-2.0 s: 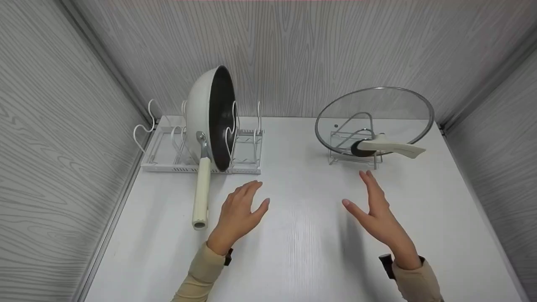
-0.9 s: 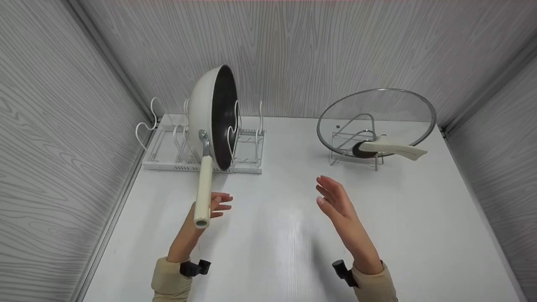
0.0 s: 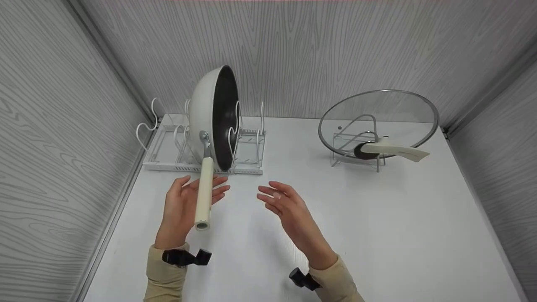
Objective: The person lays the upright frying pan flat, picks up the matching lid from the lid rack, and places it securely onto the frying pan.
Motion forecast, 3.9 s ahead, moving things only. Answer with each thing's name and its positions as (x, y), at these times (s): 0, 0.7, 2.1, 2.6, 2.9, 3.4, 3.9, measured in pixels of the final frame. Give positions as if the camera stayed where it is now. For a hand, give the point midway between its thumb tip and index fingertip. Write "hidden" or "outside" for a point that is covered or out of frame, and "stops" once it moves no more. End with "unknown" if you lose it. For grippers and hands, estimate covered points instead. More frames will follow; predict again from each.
left hand: (202, 171) (203, 162) (213, 159) (213, 165) stops
right hand: (268, 185) (228, 191) (186, 194) (189, 197) (190, 197) (189, 201) (188, 203)

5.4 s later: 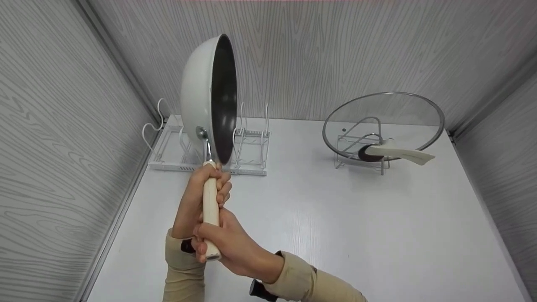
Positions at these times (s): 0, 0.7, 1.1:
cream frying pan with dark interior: (211, 102) (210, 92) (209, 87)

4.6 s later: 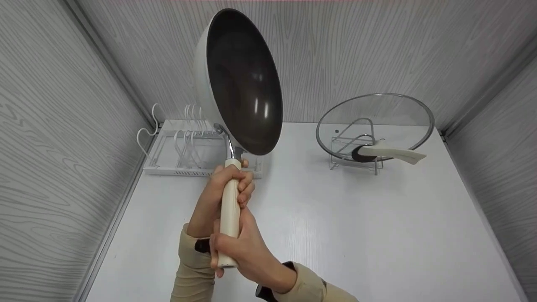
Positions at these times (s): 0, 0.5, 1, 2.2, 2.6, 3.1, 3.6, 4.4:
cream frying pan with dark interior: (239, 86) (236, 87) (233, 89) (233, 92) (237, 96) (240, 101) (243, 106) (245, 108)
right hand: (208, 223) (209, 223) (206, 219) (206, 211) (211, 205) (213, 203) (211, 212) (293, 139)

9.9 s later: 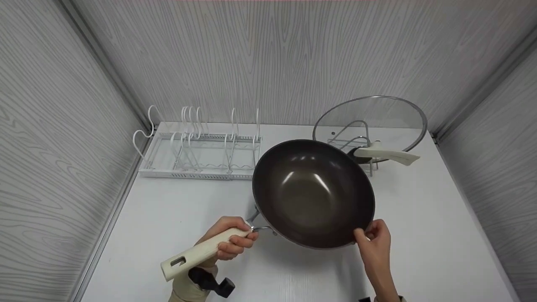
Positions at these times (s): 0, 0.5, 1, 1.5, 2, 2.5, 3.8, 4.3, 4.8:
cream frying pan with dark interior: (312, 195) (308, 199) (306, 201) (304, 200) (299, 202) stops
left hand: (246, 229) (244, 220) (242, 219) (238, 215) (233, 213) (231, 211) (221, 211) (234, 218) (256, 210)
right hand: (359, 227) (349, 229) (343, 230) (336, 232) (327, 237) (330, 237) (340, 229) (350, 226) (374, 208)

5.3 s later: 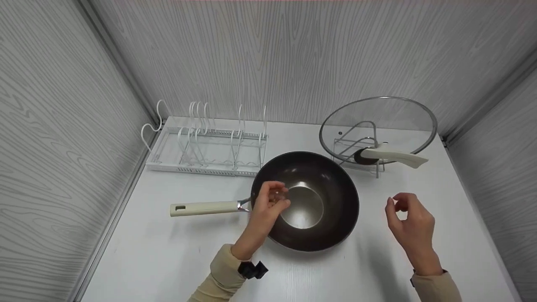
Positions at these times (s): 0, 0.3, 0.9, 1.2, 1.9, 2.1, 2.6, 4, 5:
glass lid with cream handle: (378, 132) (378, 132) (378, 132) (378, 132) (378, 132) (378, 132) (378, 132) (400, 114) (431, 120)
left hand: (283, 189) (300, 175) (330, 149) (338, 148) (346, 156) (347, 158) (347, 154) (345, 155) (354, 153)
right hand: (389, 195) (399, 186) (401, 162) (397, 157) (384, 150) (386, 149) (385, 148) (399, 136) (421, 148)

